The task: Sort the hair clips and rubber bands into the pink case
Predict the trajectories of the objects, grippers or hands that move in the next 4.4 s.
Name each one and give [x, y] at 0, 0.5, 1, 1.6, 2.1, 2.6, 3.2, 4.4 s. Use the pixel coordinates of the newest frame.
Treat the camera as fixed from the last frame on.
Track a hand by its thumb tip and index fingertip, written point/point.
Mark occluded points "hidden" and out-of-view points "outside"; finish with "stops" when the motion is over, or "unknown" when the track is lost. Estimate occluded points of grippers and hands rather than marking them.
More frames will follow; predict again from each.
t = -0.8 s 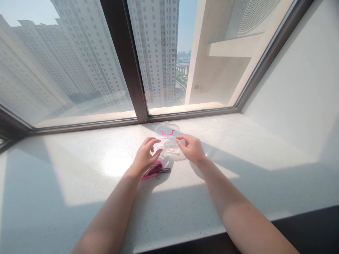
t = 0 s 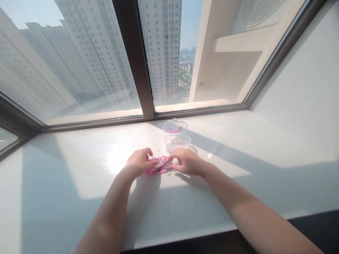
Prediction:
bunny-shaped metal hair clip: [156, 167] [158, 163] [158, 162] [158, 161] [157, 164] [156, 159] [158, 149] [155, 147]
bunny-shaped metal hair clip: [164, 162] [165, 161] [166, 160] [167, 160] [169, 149] [176, 156] [175, 154] [174, 148]
left hand: [156, 160]/[152, 158] [158, 171]/[156, 162] [155, 164]/[159, 163] [156, 164]/[159, 164] [153, 165]/[153, 165] [153, 162]/[153, 161] [161, 154]/[158, 155] [164, 153]/[162, 152]
right hand: [171, 166]/[168, 164] [171, 167]/[167, 162] [172, 163]/[169, 161] [168, 161]/[169, 162] [177, 152]/[178, 154] [179, 156]/[188, 158] [174, 158]/[184, 160] [171, 151]/[172, 151]

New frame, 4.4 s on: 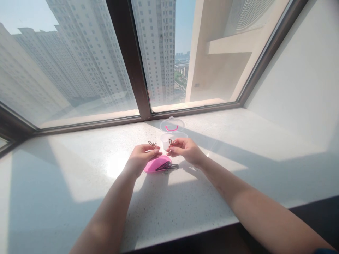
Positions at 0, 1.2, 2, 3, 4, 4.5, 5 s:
bunny-shaped metal hair clip: [153, 145] [159, 142] stops
left hand: [162, 150]/[160, 151] [163, 146]/[163, 147] stops

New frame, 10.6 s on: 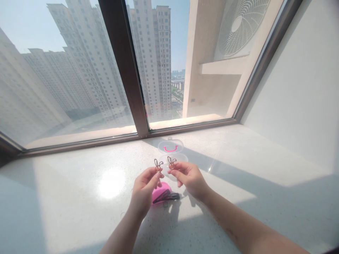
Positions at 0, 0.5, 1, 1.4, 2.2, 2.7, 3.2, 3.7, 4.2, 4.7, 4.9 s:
bunny-shaped metal hair clip: [158, 165] [158, 165] [159, 165] [159, 165] [159, 165] [159, 165] [158, 164] [159, 165] [159, 166] [163, 170] [164, 171]
bunny-shaped metal hair clip: [172, 163] [171, 163] [172, 162] [173, 161] [173, 162] [173, 161] [173, 162] [173, 162] [172, 163] [169, 168] [168, 171]
left hand: [160, 172]/[163, 171] [161, 172]/[163, 171] [161, 172]/[163, 171] [161, 172]/[163, 171] [161, 172]/[163, 171] [161, 172]/[163, 171] [160, 171]/[162, 171] [161, 172]/[162, 170] [162, 172]/[163, 170] [166, 174]/[168, 174] [167, 175]/[167, 175]
right hand: [170, 171]/[169, 170] [171, 171]/[168, 170] [171, 170]/[169, 168] [172, 169]/[170, 168] [172, 170]/[170, 168] [171, 170]/[170, 168] [171, 169]/[169, 168] [172, 169]/[170, 168] [171, 170]/[169, 169] [170, 174]/[164, 174] [168, 175]/[162, 175]

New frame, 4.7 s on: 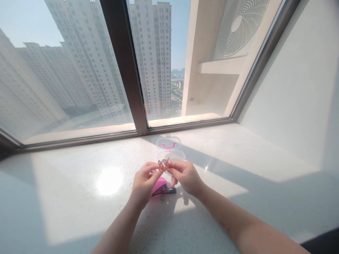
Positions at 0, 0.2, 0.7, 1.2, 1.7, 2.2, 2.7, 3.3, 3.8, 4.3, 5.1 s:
bunny-shaped metal hair clip: [161, 166] [162, 167] [163, 167] [163, 168] [162, 172] [170, 184] [169, 172] [169, 174] [175, 154] [172, 162] [171, 164]
bunny-shaped metal hair clip: [166, 164] [165, 166] [165, 167] [165, 168] [163, 172] [171, 182] [170, 171] [170, 174] [176, 154] [174, 162] [173, 164]
left hand: [164, 170]/[165, 170] [164, 171]/[164, 171] [165, 173]/[164, 174] [166, 173]/[166, 176] [167, 177]/[170, 182] [170, 187]/[170, 192] [172, 179]/[171, 177] [170, 178]/[169, 176] [164, 174]/[163, 161] [164, 173]/[165, 165] [158, 173]/[159, 176]
right hand: [167, 169]/[162, 170] [166, 170]/[159, 170] [165, 173]/[158, 170] [165, 174]/[160, 170] [167, 179]/[164, 169] [170, 176]/[169, 173] [172, 167]/[173, 166] [175, 172]/[177, 174] [181, 154]/[182, 154] [179, 160]/[180, 162] [183, 157]/[181, 153]

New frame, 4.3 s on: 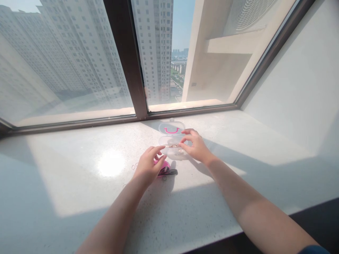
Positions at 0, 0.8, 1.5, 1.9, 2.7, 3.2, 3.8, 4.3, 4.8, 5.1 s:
black snap hair clip: [164, 171] [164, 171] [164, 171] [167, 170] [167, 168] [165, 164] [150, 146] [155, 143] [160, 146] [161, 147]
black snap hair clip: [172, 172] [172, 172] [172, 172] [173, 171] [172, 160] [174, 153] [173, 148] [174, 144] [172, 145] [172, 146]
left hand: [165, 156]/[167, 148] [159, 156]/[160, 159] [165, 168]/[173, 171] [166, 168]/[173, 172] [164, 170]/[168, 169] [165, 164]/[169, 166] [150, 145]/[150, 146] [156, 147]/[152, 140] [164, 153]/[161, 154] [165, 154]/[162, 155]
right hand: [180, 144]/[181, 146] [185, 141]/[184, 137] [173, 176]/[173, 170] [175, 179]/[176, 172] [171, 171]/[181, 165] [172, 161]/[182, 159] [173, 153]/[179, 155] [172, 152]/[177, 151] [170, 154]/[169, 149] [170, 153]/[169, 155]

